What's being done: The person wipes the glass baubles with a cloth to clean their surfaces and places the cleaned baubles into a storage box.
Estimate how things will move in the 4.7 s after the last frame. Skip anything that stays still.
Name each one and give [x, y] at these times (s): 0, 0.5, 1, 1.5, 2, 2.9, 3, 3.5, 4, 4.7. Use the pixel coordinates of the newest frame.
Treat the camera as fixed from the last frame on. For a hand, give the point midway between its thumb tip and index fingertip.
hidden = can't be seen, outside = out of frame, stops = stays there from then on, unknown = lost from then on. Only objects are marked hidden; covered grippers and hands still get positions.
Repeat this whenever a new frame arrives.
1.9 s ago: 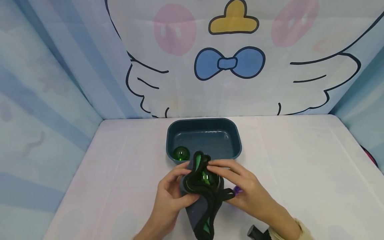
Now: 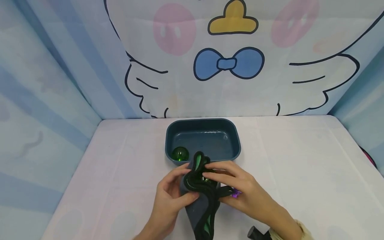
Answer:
right hand: [210, 184] [210, 175] [210, 182] [212, 181] [211, 182] [210, 182] [211, 181] [211, 178] [210, 181] [209, 182]

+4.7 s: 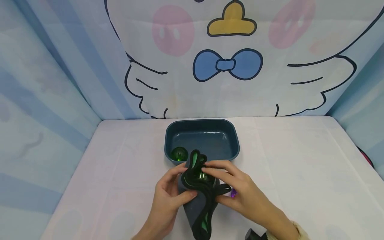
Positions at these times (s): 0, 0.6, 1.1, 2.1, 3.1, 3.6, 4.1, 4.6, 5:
gray and green cloth: [198, 199] [198, 199] [191, 194] [182, 201] [189, 206] stops
green glass bauble: [204, 176] [208, 178] [216, 168] [202, 149] [205, 152] [203, 154] [191, 144] stops
left hand: [195, 179] [196, 178] [187, 173] [180, 182] [187, 188] stops
right hand: [208, 181] [211, 175] [214, 164] [203, 146] [202, 147] [202, 147] [206, 145] [211, 147] [218, 152]

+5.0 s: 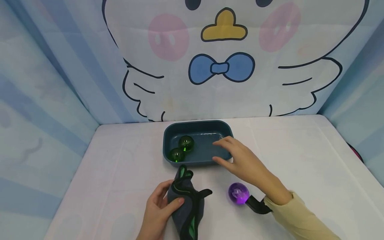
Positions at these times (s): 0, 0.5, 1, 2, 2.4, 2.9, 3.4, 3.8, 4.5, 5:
gray and green cloth: [186, 203] [186, 203] [183, 205] [182, 204] [182, 202] [185, 201] [188, 197] [192, 196] [196, 196] [197, 196]
purple glass bauble: [238, 193] [238, 193] [238, 193] [238, 194] [234, 185] [223, 179] [209, 178] [202, 176] [200, 174] hidden
left hand: [183, 186] [183, 187] [180, 188] [180, 188] [178, 184] [181, 183] [184, 177] [186, 176] [192, 174] [195, 172]
right hand: [214, 152] [221, 168] [228, 187] [231, 195] [228, 186] [218, 181] [206, 180] [200, 181] stops

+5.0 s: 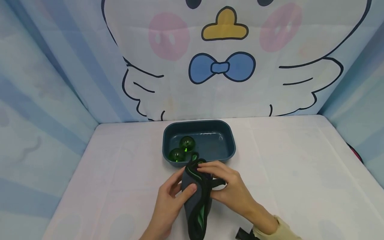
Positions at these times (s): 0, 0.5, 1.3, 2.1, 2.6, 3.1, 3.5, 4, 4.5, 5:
left hand: [194, 172] [195, 173] [200, 180] [196, 176] [194, 175] [195, 175] [192, 173] [195, 176] stops
right hand: [201, 179] [199, 182] [203, 188] [203, 188] [202, 185] [206, 180] [202, 182] [205, 179] [204, 184] [205, 179]

